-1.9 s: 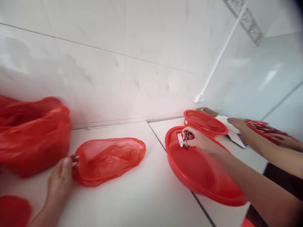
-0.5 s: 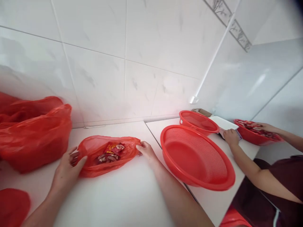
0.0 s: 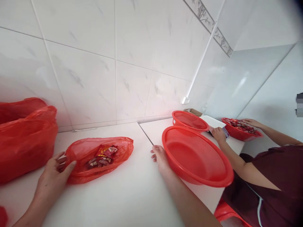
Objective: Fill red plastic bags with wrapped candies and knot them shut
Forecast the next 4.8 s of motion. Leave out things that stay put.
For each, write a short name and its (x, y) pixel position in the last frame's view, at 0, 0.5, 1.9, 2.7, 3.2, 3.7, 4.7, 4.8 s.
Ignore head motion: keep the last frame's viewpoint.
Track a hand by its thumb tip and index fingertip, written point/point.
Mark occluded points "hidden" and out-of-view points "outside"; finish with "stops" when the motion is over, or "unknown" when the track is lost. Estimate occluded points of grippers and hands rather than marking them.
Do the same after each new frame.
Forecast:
red plastic bag: (98, 159) (104, 158) (105, 149) (100, 161) (107, 155) (113, 156) (105, 167) (107, 167)
left hand: (79, 158)/(69, 150) (72, 163)/(63, 154) (49, 144)/(56, 137) (33, 154)/(0, 133) (99, 158)/(96, 152) (96, 152)/(100, 152) (105, 155)/(105, 160) (108, 157)/(107, 160)
right hand: (155, 147)/(153, 148) (125, 147)/(129, 144) (143, 119)/(145, 118) (128, 145)/(125, 126) (116, 142)/(115, 143) (122, 139)/(126, 143) unknown

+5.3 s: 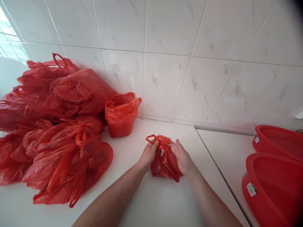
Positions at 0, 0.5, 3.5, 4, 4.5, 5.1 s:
red plastic bag: hidden hidden hidden hidden (132, 75) (180, 131)
red plastic bag: hidden hidden hidden hidden (132, 75) (174, 130)
left hand: (163, 141)/(164, 152) (167, 144)/(171, 144) (126, 101)/(125, 98) (122, 94)/(120, 91) (116, 72)/(117, 68) (168, 148)/(172, 134)
right hand: (172, 141)/(164, 148) (167, 147)/(167, 143) (189, 144)/(189, 141) (189, 142)/(188, 140) (189, 143)/(188, 140) (186, 139)/(192, 132)

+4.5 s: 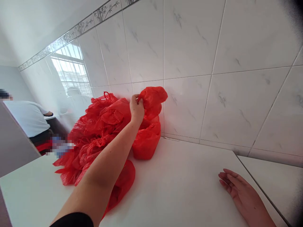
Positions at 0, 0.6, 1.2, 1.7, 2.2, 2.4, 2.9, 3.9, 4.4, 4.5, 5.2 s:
red plastic bag: (152, 101) (189, 159) (178, 157) (169, 147) (170, 152) stops
red plastic bag: (152, 101) (200, 155) (223, 155) (210, 163) (202, 181) (194, 166) (182, 140) stops
red plastic bag: hidden hidden hidden hidden (220, 187) (222, 195) (235, 169) (203, 181) (205, 183) (216, 192) (193, 181)
left hand: (140, 100)/(141, 97) (195, 178)/(199, 160) (172, 163)/(179, 166) (189, 163)/(186, 152) (192, 178)/(191, 159) (178, 160)/(177, 148) (173, 143)/(164, 133) (187, 179)/(191, 174) (183, 174)/(181, 168) (191, 195)/(193, 186) (199, 188)/(196, 184)
right hand: (225, 175)/(225, 171) (219, 169)/(229, 160) (226, 172)/(226, 166) (214, 193)/(211, 176) (217, 196)/(217, 179) (217, 198)/(218, 193) (236, 188)/(244, 182) (222, 200)/(216, 196) (260, 194)/(256, 190) (262, 191)/(244, 188) (205, 204)/(199, 180)

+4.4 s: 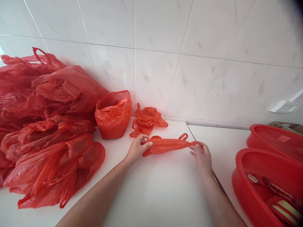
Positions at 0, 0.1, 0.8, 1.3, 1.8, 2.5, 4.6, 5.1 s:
red plastic bag: (167, 145) (173, 149) (159, 145) (169, 144) (175, 161) (162, 171) (162, 159) (163, 159)
left hand: (152, 142)/(150, 139) (157, 156)/(159, 149) (163, 148)/(161, 146) (147, 140)/(148, 140) (165, 165)/(172, 148) (155, 159)/(165, 155) (146, 151)/(138, 141) (146, 152)/(139, 141)
right hand: (196, 143)/(194, 142) (197, 141)/(188, 142) (166, 157)/(163, 143) (193, 142)/(194, 138) unknown

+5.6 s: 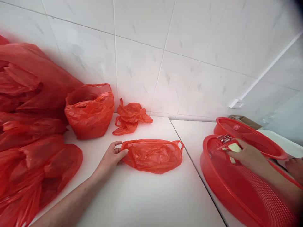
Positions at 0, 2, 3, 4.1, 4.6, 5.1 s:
red plastic bag: (152, 156) (146, 158) (154, 134) (151, 139) (146, 138) (140, 142)
handful of red and cream wrapped candies: (230, 144) (143, 153) hidden hidden hidden hidden
left hand: (129, 148)/(124, 143) (126, 150)/(125, 143) (125, 102)/(118, 90) unknown
right hand: (226, 148)/(227, 145) (158, 151)/(153, 150) (194, 109)/(194, 110) (160, 130)/(156, 117) (164, 118)/(164, 122) (143, 129)/(139, 126)

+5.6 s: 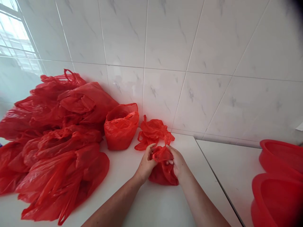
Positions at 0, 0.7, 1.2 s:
left hand: (162, 159)/(158, 146) (156, 149)/(161, 159) (156, 149)/(157, 151)
right hand: (165, 145)/(166, 152) (170, 145)/(163, 161) (160, 159)/(159, 150)

